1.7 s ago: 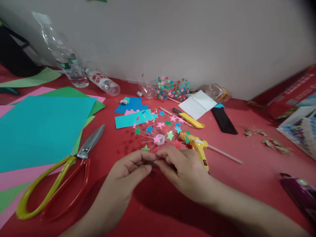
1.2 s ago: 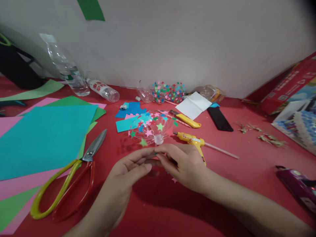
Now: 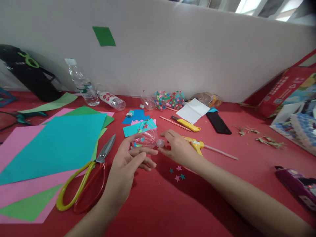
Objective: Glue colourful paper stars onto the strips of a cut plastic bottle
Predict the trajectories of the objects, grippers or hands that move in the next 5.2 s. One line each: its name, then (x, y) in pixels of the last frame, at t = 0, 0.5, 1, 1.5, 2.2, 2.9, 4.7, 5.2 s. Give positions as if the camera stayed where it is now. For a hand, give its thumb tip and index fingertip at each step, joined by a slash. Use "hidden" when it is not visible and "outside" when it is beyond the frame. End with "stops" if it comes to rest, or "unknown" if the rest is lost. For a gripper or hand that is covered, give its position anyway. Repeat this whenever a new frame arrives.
cut plastic bottle top decorated with paper stars: (150, 138) (151, 136) (147, 142) (148, 143) (148, 145) (142, 148) (147, 145) (147, 145)
left hand: (148, 150)/(142, 136) (125, 141)/(115, 131) (127, 134)/(135, 144) (123, 133)/(134, 138) (126, 134)/(129, 137) (133, 139)/(134, 136) unknown
right hand: (160, 147)/(159, 140) (162, 146)/(161, 142) (156, 156)/(155, 149) (151, 148)/(151, 144) (162, 161)/(159, 147) (139, 145)/(133, 138) (192, 147)/(189, 150) (180, 167)/(183, 169)

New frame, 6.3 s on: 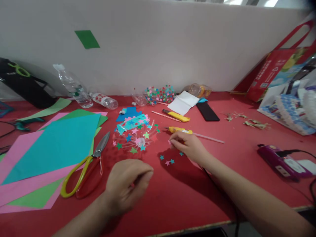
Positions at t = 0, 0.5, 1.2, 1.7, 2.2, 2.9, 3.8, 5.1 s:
yellow hot glue gun: (182, 131) (182, 131) (182, 131) (182, 133) (182, 116) (182, 146) (181, 151) (181, 152)
small pink paper star: (170, 142) (164, 153) (166, 160) (149, 154) (122, 131) (138, 140) stops
left hand: (148, 172)/(151, 174) (165, 151)/(168, 163) (167, 159)/(166, 165) (141, 157)/(145, 165) (118, 135)/(120, 136) (132, 143)/(134, 146) (136, 146)/(139, 149) (135, 146)/(138, 149)
right hand: (171, 141)/(171, 145) (169, 153)/(167, 156) (165, 156)/(170, 161) (180, 135)/(191, 144) (185, 124)/(184, 127) (175, 155)/(169, 158) (170, 162)/(170, 160) (169, 163)/(170, 163)

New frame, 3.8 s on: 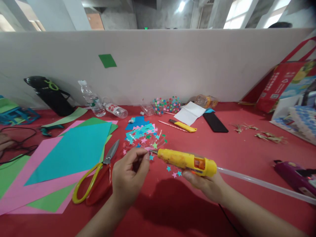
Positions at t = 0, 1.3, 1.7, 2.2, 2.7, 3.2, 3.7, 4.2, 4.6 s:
yellow hot glue gun: (190, 163) (190, 163) (194, 162) (193, 134) (189, 143) stops
small pink paper star: (148, 149) (148, 149) (149, 150) (144, 149) (165, 163) (173, 173) (176, 162) (162, 157) (159, 157)
left hand: (146, 155)/(149, 158) (145, 155)/(148, 158) (144, 154)/(148, 155) (140, 151)/(142, 152) (162, 163)/(162, 169) (169, 175)/(168, 180) (155, 162)/(157, 160) (151, 157)/(155, 151) (150, 160)/(156, 152)
right hand: (179, 174)/(179, 172) (178, 174)/(179, 174) (184, 166)/(185, 166) (189, 142)/(190, 145) (185, 146)/(195, 155) (174, 174)/(174, 172) (177, 160)/(178, 165) (165, 155)/(165, 159) (164, 157)/(164, 161)

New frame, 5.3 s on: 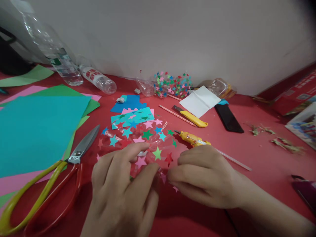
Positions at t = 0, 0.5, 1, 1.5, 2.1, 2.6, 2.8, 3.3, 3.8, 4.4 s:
left hand: (143, 180)/(156, 166) (146, 184)/(159, 168) (143, 185)/(159, 169) (149, 180)/(159, 171) (148, 177)/(156, 170) (150, 168)/(155, 167) (148, 168)/(154, 170) (150, 170)/(154, 177) (152, 168)/(155, 177) (153, 166)/(154, 172)
right hand: (175, 178)/(171, 183) (174, 170)/(171, 181) (177, 175)/(168, 180) (169, 171)/(166, 173) (171, 168)/(164, 170) (172, 165)/(163, 161) (178, 168)/(168, 159) (191, 162)/(182, 157) (189, 168)/(180, 161) (187, 168)/(178, 162)

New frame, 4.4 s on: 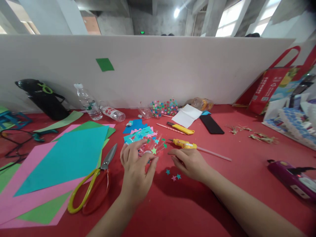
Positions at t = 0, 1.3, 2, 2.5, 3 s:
left hand: (153, 156)/(155, 160) (150, 153)/(152, 157) (150, 157)/(152, 158) (141, 151)/(145, 151) (114, 136)/(117, 141)
right hand: (174, 157)/(169, 155) (172, 158)/(168, 158) (167, 163)/(167, 167) (169, 135)/(168, 137) (179, 133)/(177, 136)

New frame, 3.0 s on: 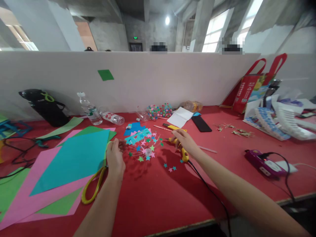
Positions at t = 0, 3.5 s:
right hand: (173, 132)/(171, 135) (171, 143)/(168, 142)

